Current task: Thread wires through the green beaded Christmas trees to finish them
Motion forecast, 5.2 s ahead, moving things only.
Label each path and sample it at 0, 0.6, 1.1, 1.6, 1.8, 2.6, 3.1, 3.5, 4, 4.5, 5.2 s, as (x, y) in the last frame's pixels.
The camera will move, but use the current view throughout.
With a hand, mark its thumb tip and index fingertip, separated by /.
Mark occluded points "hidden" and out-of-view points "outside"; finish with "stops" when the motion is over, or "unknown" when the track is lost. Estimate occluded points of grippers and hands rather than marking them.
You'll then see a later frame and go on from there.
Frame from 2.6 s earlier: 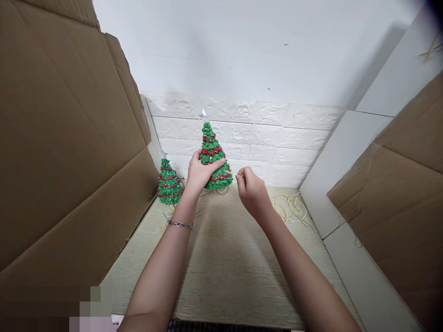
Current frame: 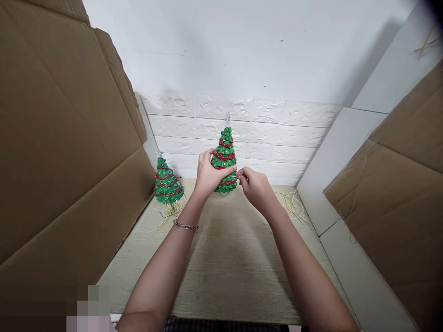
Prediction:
green Christmas tree with red garland: (225, 160) (208, 157) (201, 156) (210, 158) (219, 161) (215, 161) (209, 159) (224, 164) (217, 161) (220, 163) (223, 164)
thin yellow wire: (236, 176) (228, 182) (227, 178) (232, 177) (232, 180) (229, 177) (235, 180) (235, 178) (236, 180) (231, 182) hidden
left hand: (233, 169)/(219, 151) (217, 154)/(204, 148) (210, 150)/(199, 147) (218, 162)/(205, 148) (225, 168)/(213, 152) (225, 160)/(212, 151) (220, 158)/(206, 150) (233, 170)/(220, 154) (228, 162)/(218, 153) (230, 165)/(219, 153) (233, 167)/(223, 154)
right hand: (240, 176)/(236, 180) (228, 200)/(226, 180) (224, 187)/(226, 196) (238, 176)/(237, 180) (237, 177)/(235, 183) (226, 184)/(233, 170) (241, 183)/(236, 171) (233, 179)/(232, 163) (236, 188)/(232, 180) (231, 182)/(230, 179) (230, 178)/(235, 178)

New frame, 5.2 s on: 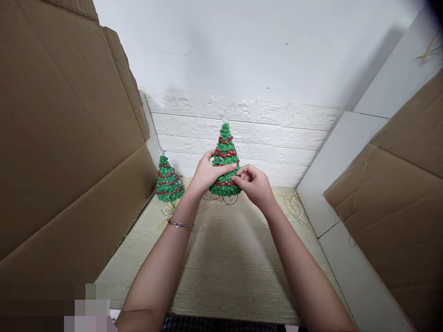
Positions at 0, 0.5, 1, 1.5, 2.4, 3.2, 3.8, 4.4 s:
green Christmas tree with red garland: (226, 163) (222, 163) (228, 161) (226, 159) (225, 161) (216, 157) (214, 157) (217, 160)
thin yellow wire: hidden hidden hidden hidden hidden (274, 204) (269, 167) (239, 183)
left hand: (235, 167)/(226, 153) (230, 164)/(223, 152) (228, 157)/(226, 151) (223, 158)/(228, 153) (234, 166)/(223, 154) (226, 163)/(214, 151) (225, 159)/(214, 152) (229, 163)/(216, 158)
right hand: (232, 178)/(237, 178) (244, 175)/(245, 167) (234, 186)/(238, 171) (232, 192)/(239, 171) (224, 195)/(238, 177) (279, 210)/(279, 208) (272, 164)/(265, 167) (231, 178)/(228, 181)

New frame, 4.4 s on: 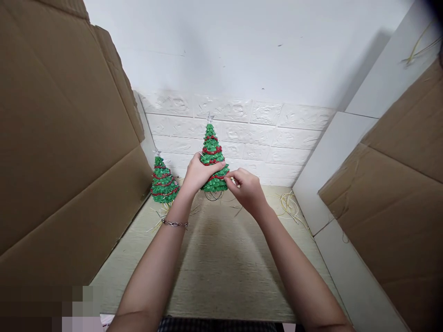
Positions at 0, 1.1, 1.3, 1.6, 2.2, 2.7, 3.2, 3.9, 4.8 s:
green Christmas tree with red garland: (213, 160) (211, 160) (210, 159) (210, 160) (212, 159) (196, 154) (213, 157) (212, 157) (208, 158)
thin yellow wire: (235, 184) (228, 181) (232, 187) (228, 184) (232, 224) (220, 182) (222, 181) (228, 181) (229, 186)
left hand: (224, 163)/(212, 158) (223, 163)/(208, 155) (222, 163)/(208, 155) (223, 163)/(208, 156) (224, 164)/(207, 152) (208, 154)/(190, 147) (224, 163)/(206, 147) (223, 162)/(206, 149) (221, 161)/(206, 154)
right hand: (227, 178)/(224, 182) (222, 182)/(217, 183) (224, 180)/(218, 180) (224, 181)/(217, 179) (224, 182)/(213, 174) (219, 183)/(217, 172) (221, 180)/(220, 186) (226, 180)/(224, 185) (220, 184)/(221, 177)

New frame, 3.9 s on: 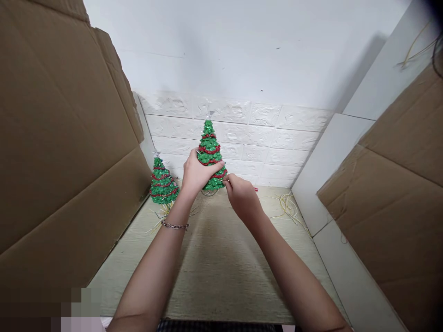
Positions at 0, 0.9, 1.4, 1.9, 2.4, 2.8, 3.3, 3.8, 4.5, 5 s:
green Christmas tree with red garland: (211, 158) (207, 159) (213, 160) (217, 162) (206, 158) (206, 157) (200, 152) (207, 156) (213, 160) (214, 161)
thin yellow wire: (227, 182) (228, 187) (231, 187) (233, 205) (240, 203) (239, 213) (228, 205) (226, 207) (220, 212) (218, 216)
left hand: (223, 163)/(206, 150) (220, 162)/(206, 155) (224, 164)/(212, 158) (230, 166)/(216, 158) (208, 147)/(211, 151) (210, 148)/(210, 150) (202, 142)/(205, 146) (209, 149)/(211, 150) (217, 156)/(216, 155) (220, 160)/(218, 157)
right hand: (226, 181)/(223, 186) (219, 185)/(221, 178) (219, 186)/(218, 186) (221, 182)/(233, 185) (230, 179)/(226, 173) (222, 189)/(224, 197) (276, 192)/(272, 190) (265, 193)/(262, 194) (269, 191)/(266, 190) (284, 156)/(276, 160)

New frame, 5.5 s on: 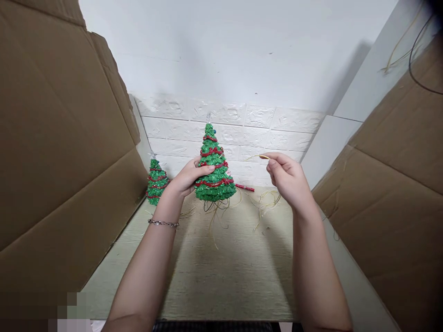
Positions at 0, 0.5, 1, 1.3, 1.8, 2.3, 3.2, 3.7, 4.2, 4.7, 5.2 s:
green Christmas tree with red garland: (213, 167) (208, 166) (204, 168) (196, 170) (197, 169) (202, 167) (203, 160) (203, 160) (202, 162) (206, 165) (206, 166)
thin yellow wire: (212, 224) (209, 233) (202, 239) (193, 244) (192, 244) (197, 241) (220, 214) (216, 218) (212, 221) (208, 227) (208, 225)
thin yellow wire: (269, 175) (254, 196) (244, 183) (254, 228) (226, 191) (220, 183) (249, 189) (246, 183) (249, 192) (241, 184) (240, 184)
left hand: (216, 169)/(218, 161) (203, 162)/(212, 161) (191, 160)/(206, 158) (179, 165)/(207, 160) (182, 164)/(207, 157) (191, 160)/(208, 158) (196, 149)/(201, 152) (197, 153)/(203, 154) (196, 158)/(202, 159) (204, 168)/(209, 162) (202, 167)/(209, 161)
right hand: (267, 159)/(257, 157) (235, 177)/(233, 181) (230, 184)/(232, 188) (228, 187)/(229, 192) (222, 191)/(220, 197) (223, 185)/(222, 193) (243, 175)/(237, 163) (241, 173)/(239, 176) (241, 189)/(236, 180) (232, 183)/(227, 182) (238, 183)/(233, 191)

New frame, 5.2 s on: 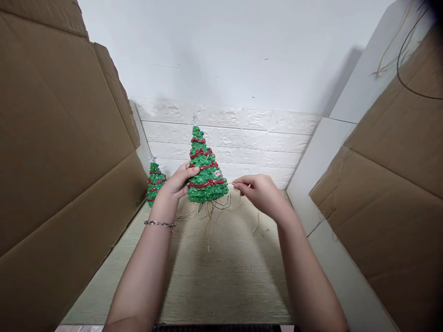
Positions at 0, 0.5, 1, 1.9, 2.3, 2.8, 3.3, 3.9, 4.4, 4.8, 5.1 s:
green Christmas tree with red garland: (204, 169) (203, 168) (200, 169) (205, 156) (205, 160) (207, 160) (198, 161) (200, 165) (209, 171) (213, 174) (219, 180)
thin yellow wire: (207, 227) (205, 227) (200, 240) hidden hidden hidden hidden hidden hidden hidden hidden
thin yellow wire: (238, 186) (236, 192) (226, 185) hidden hidden hidden hidden hidden hidden hidden hidden
thin yellow wire: hidden hidden hidden hidden hidden hidden (259, 212) (252, 207) (247, 184) (242, 208) (244, 208)
left hand: (201, 170)/(208, 164) (198, 167)/(206, 161) (192, 170)/(206, 158) (196, 159)/(201, 147) (212, 162)/(206, 150) (208, 157)/(206, 153) (209, 161)/(201, 154) (208, 164)/(207, 161) (201, 164)/(206, 166) (201, 166)/(212, 168) (210, 177)/(223, 172)
right hand: (236, 185)/(232, 193) (232, 198)/(227, 191) (222, 180)/(217, 181) (220, 180)/(224, 165) (211, 186)/(223, 162) (208, 183)/(225, 168) (251, 158)/(237, 162) (248, 200)/(246, 199) (265, 155)/(266, 161) (246, 162)/(224, 172) unknown

